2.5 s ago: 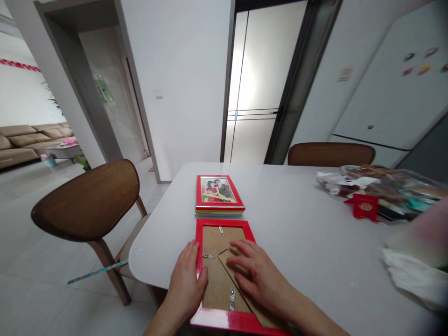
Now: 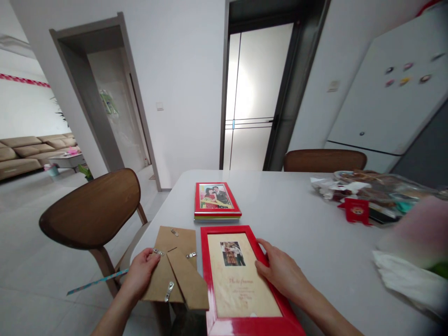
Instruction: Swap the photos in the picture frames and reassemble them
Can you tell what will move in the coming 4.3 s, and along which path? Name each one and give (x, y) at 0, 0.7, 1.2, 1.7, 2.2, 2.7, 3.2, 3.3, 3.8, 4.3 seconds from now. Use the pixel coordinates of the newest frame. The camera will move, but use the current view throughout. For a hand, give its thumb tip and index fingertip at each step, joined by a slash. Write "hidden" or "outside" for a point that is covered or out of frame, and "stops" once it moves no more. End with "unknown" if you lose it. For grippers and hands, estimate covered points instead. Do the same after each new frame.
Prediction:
large red picture frame: (242, 277) (252, 270) (260, 267) (259, 270) (254, 267) stops
large brown backing board: (175, 266) (175, 264) (175, 264) (175, 264) (175, 264) (175, 264) (175, 264) (175, 264) (175, 264) (183, 261)
purple wedding photo with cream printed back: (239, 273) (242, 253) (218, 265) (219, 265) (206, 242) (258, 260) (261, 261) (257, 261) (249, 265) (252, 265)
left hand: (163, 253)/(162, 255) (259, 294)/(265, 261) (192, 291)/(193, 277) (210, 308)/(218, 277) (202, 274)/(212, 249) (228, 277)/(220, 251) (246, 317)/(245, 284) (248, 319)/(248, 286) (207, 321)/(211, 280) (165, 292)/(172, 269)
right hand: (261, 259)/(256, 240) (266, 244)/(268, 225) (278, 251)/(274, 237) (268, 250)/(264, 236) (231, 251)/(228, 236) (270, 244)/(258, 233) (268, 244)/(256, 234) (267, 243)/(256, 237) (253, 251)/(249, 242) (199, 297)/(192, 265)

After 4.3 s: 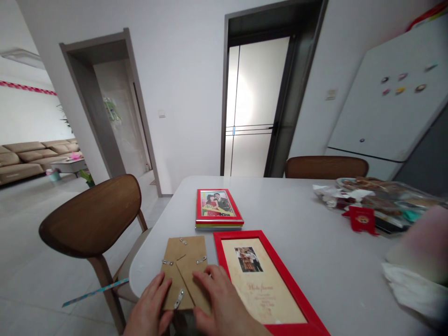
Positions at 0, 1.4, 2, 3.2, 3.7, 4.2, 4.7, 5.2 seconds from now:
large red picture frame: (256, 280) (256, 280) (256, 280) (256, 280) (247, 274) (309, 259) (330, 259) (308, 255)
large brown backing board: (185, 272) (245, 272) (245, 272) (245, 272) (247, 272) (286, 255) hidden hidden
purple wedding photo with cream printed back: (256, 277) hidden hidden hidden hidden hidden (323, 255) (305, 252)
left hand: (165, 305)/(173, 280) outside/(242, 318) (236, 335)/(233, 315) outside/(231, 320) (241, 332)/(236, 308) (282, 320)/(257, 278) (296, 291)/(298, 257) (245, 255)/(239, 238)
right hand: (201, 311)/(193, 276) (272, 271)/(261, 265) (259, 323)/(243, 311) (232, 236)/(232, 240) (268, 241)/(263, 237) unknown

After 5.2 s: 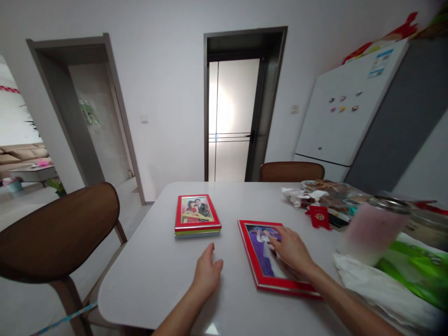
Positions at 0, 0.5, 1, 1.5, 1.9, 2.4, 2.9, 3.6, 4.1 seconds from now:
smaller red picture frame: (197, 211) (194, 220) (216, 274) (209, 292) stops
smaller brown backing board: hidden hidden (215, 270) (209, 289) stops
left hand: (221, 260)/(217, 244) (185, 242)/(187, 240) (222, 321)/(223, 285) outside/(224, 304) (182, 295)/(183, 268) stops
right hand: (268, 236)/(266, 230) (200, 244)/(195, 236) (235, 249)/(225, 241) (234, 284)/(229, 261) (230, 276)/(222, 267) (215, 309)/(205, 297) (192, 289)/(187, 287) (198, 258)/(195, 253) (213, 295)/(206, 277)

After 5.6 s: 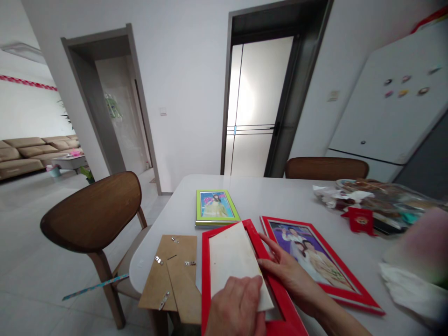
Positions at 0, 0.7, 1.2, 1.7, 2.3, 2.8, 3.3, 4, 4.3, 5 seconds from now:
smaller brown backing board: (173, 272) (173, 272) (173, 272) (173, 272) (173, 272) (173, 272) (173, 270) (238, 271) stops
photo of couple in red dress and dark suit: (237, 266) (200, 272) (198, 272) (215, 260) (242, 274) (238, 274) (238, 274) hidden hidden hidden
left hand: (256, 313)/(258, 274) (174, 293)/(175, 277) (210, 314)/(212, 270) (205, 260)/(203, 245) (226, 310)/(229, 279) (225, 310)/(230, 285) (145, 306)/(155, 275) (224, 313)/(224, 281) (229, 312)/(228, 286) outside/(232, 300)
right hand: (257, 256)/(259, 233) (262, 269)/(254, 254) (217, 264)/(218, 240) (236, 251)/(234, 240) (252, 252)/(246, 236) (249, 258)/(245, 247) (173, 312)/(175, 276) (268, 311)/(248, 282) (263, 309)/(247, 285) (262, 267)/(252, 267)

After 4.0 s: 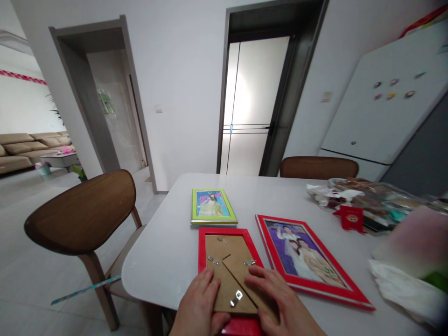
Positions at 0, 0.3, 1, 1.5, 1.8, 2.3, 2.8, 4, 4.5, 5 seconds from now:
smaller red picture frame: (233, 277) (233, 277) (233, 277) (233, 277) (233, 277) (233, 277) (233, 277) (233, 277) (233, 275) (261, 252)
left hand: (220, 315)/(219, 281) (224, 313)/(224, 286) outside/(227, 301) outside/(225, 313) outside/(225, 314) outside/(221, 318) outside/(222, 311) outside/(221, 316) (220, 307)/(221, 309) unknown
right hand: (264, 312)/(244, 282) (259, 310)/(243, 285) (258, 267)/(248, 267) (250, 300)/(235, 290) (244, 320)/(230, 307) outside/(225, 311) (221, 277)/(211, 266) (221, 237)/(221, 240) (250, 234)/(245, 232) (265, 254)/(246, 250)

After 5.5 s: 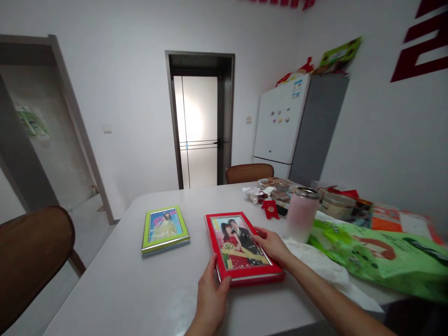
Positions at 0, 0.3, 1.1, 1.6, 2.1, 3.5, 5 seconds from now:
lime green picture frame: (165, 228) (165, 228) (162, 255) (176, 295) (180, 299) hidden (177, 311)
left hand: (229, 278)/(219, 254) (230, 284)/(222, 258) (167, 282)/(168, 268) (140, 298)/(135, 276) (145, 309)/(141, 288) unknown
right hand: (251, 235)/(248, 228) (254, 238)/(252, 233) (188, 251)/(187, 244) unknown

